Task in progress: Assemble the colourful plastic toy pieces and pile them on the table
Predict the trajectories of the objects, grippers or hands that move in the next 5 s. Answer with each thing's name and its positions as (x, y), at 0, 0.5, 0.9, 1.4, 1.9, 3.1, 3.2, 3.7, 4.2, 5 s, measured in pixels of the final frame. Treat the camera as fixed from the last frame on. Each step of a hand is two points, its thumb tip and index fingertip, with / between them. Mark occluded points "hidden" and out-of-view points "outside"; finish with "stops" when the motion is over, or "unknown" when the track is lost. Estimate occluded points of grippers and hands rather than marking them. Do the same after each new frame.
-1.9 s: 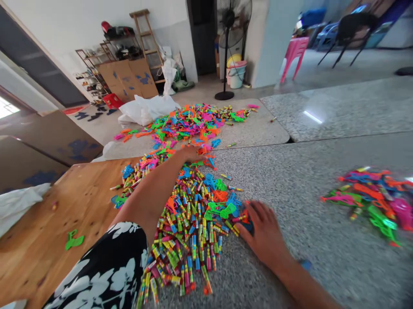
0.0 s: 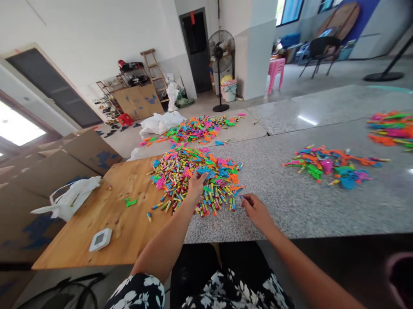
blue toy gun: (206, 173) (203, 187) (208, 189) (211, 191) (289, 169) stops
blue-tipped toy dart: (243, 198) (205, 201) (209, 199) (213, 200) (276, 167) (276, 167) (276, 167) (276, 167) (276, 167) hidden
blue toy gun: hidden hidden hidden hidden hidden (212, 192) (212, 192) (217, 191) (220, 192) (283, 172)
striped toy dart: hidden hidden hidden hidden hidden (223, 197) (223, 197) (227, 197) (228, 199) (284, 182)
left hand: (207, 173)/(205, 175) (203, 188)/(203, 189) (208, 189)/(209, 191) (214, 192)/(212, 193) (211, 200)/(207, 198) (216, 196)/(215, 196) (217, 196)/(216, 196) (220, 195)/(219, 196) (222, 194)/(220, 199) (223, 183)/(222, 183)
right hand: (242, 199)/(241, 198) (211, 199)/(213, 198) (216, 198)/(215, 197) (221, 194)/(221, 197) (258, 180)/(257, 182) (222, 197)/(223, 197) (224, 196)/(224, 196) (228, 195)/(227, 196) (228, 197)/(228, 198) (280, 180)/(280, 181)

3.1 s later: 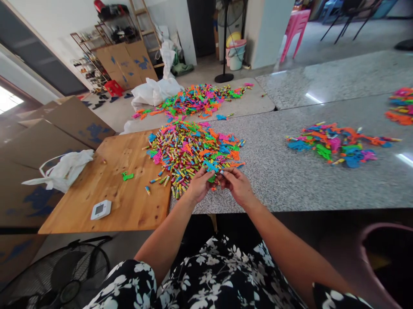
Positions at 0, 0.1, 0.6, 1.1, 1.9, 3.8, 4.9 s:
blue toy gun: (212, 167) (212, 168) (218, 167) (221, 168) (288, 149) hidden hidden
striped toy dart: (223, 173) (223, 173) (227, 173) (229, 175) (288, 160) hidden hidden
green toy gun: hidden hidden hidden hidden hidden (172, 144) (197, 166)
striped toy dart: hidden hidden hidden hidden hidden (228, 169) (211, 172)
left hand: (217, 172)/(215, 171) (218, 172)/(216, 172) (220, 171)/(219, 172) (222, 170)/(220, 175) (223, 160)/(222, 159) (179, 146)/(173, 150) (204, 172)/(205, 177)
right hand: (223, 172)/(223, 172) (225, 171)/(225, 172) (229, 170)/(228, 172) (229, 173)/(229, 174) (284, 157)/(283, 159) (228, 171)/(232, 174) (213, 173)/(211, 172)

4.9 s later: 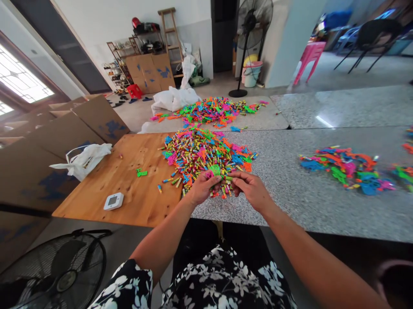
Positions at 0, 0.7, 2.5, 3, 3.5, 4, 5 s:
green toy gun: (216, 171) (227, 176) hidden hidden hidden hidden hidden
striped toy dart: (228, 178) (236, 183) hidden hidden hidden hidden hidden
green toy gun: hidden hidden hidden (218, 174) (229, 188) (233, 194) hidden
striped toy dart: hidden hidden (234, 177) (230, 176) (237, 180) (237, 187) hidden
left hand: (222, 177)/(221, 182) (232, 183)/(229, 190) unknown
right hand: (231, 179)/(228, 178) (240, 183)/(234, 182) (237, 179)/(238, 180) (229, 176)/(228, 175) (237, 180)/(234, 179) (239, 189)/(235, 188) (243, 187)/(242, 184)

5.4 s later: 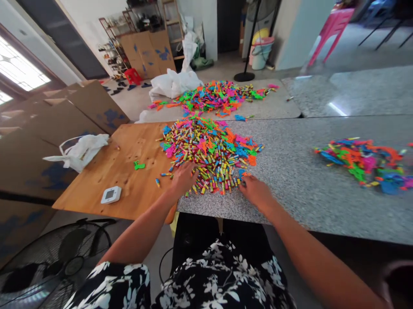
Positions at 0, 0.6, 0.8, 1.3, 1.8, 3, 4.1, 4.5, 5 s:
yellow toy dart: hidden (256, 188) (261, 187) (245, 177) (251, 176) hidden hidden hidden hidden
left hand: (197, 170)/(199, 166) (246, 181)/(250, 177) (248, 171)/(247, 169) (240, 166)/(237, 167) (243, 167)/(242, 166) (250, 160)/(252, 153) (238, 177)/(244, 164) (240, 175)/(241, 169) (229, 167)/(237, 164)
right hand: (242, 184)/(243, 182) (259, 196)/(260, 195) (261, 192)/(261, 190) (250, 181)/(249, 180) (256, 180)/(250, 174) (317, 163)/(315, 159) (262, 174)/(258, 177) (252, 176)/(250, 177) (242, 169)/(243, 170)

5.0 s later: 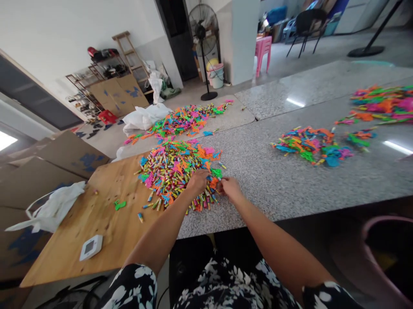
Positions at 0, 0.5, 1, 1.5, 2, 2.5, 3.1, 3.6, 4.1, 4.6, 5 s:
striped toy dart: hidden (218, 181) (214, 187) (211, 187) (212, 188) hidden hidden hidden hidden hidden hidden
orange toy gun: hidden hidden hidden hidden hidden hidden hidden (206, 174) (210, 174) (212, 177) (214, 180)
blue-tipped toy dart: hidden hidden hidden hidden hidden hidden (222, 164) (218, 177) (221, 179) (222, 182) (223, 185)
left hand: (207, 181)/(213, 177) (203, 175)/(208, 172) (202, 175)/(199, 175) (201, 174)/(199, 176) (203, 175)/(201, 178) (213, 179)/(208, 177) (217, 179)/(211, 176) (205, 165)/(203, 168) (210, 170)/(209, 169) (212, 171)/(210, 172) (214, 173)/(214, 173)
right hand: (218, 181)/(219, 181) (217, 181)/(218, 180) (214, 185)/(215, 181) (210, 190)/(210, 188) (215, 187)/(215, 189) unknown

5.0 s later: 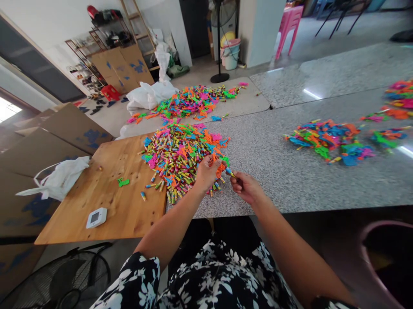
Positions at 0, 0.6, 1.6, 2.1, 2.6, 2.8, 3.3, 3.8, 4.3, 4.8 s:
orange toy gun: (220, 167) (292, 135) hidden hidden hidden hidden hidden hidden hidden hidden
green toy gun: hidden (225, 161) (201, 160) (214, 179) (217, 183) (221, 188) (320, 147) stops
pink toy dart: hidden hidden (221, 165) (218, 168) (224, 173) (228, 180) hidden hidden hidden hidden
green toy gun: hidden hidden hidden hidden hidden hidden hidden (206, 158) (217, 171) (216, 174)
yellow toy dart: hidden hidden hidden hidden hidden (227, 174) (227, 174) (224, 156) (220, 164) (221, 170)
left hand: (222, 159)/(221, 159) (222, 159)/(224, 150) (203, 162)/(202, 164) (217, 176)/(217, 179) (220, 179)/(218, 181) (224, 180)/(221, 181) (193, 157)/(192, 144) (212, 167)/(209, 164) (217, 174)/(220, 174) (219, 176)/(213, 180)
right hand: (233, 173)/(232, 176) (284, 148)/(282, 149) (219, 168)/(219, 169) (219, 168)/(216, 167) (223, 177)/(219, 173) (231, 182)/(228, 179) (235, 171)/(231, 166) (225, 157)/(229, 158) (221, 164)/(217, 162) (222, 170)/(218, 170)

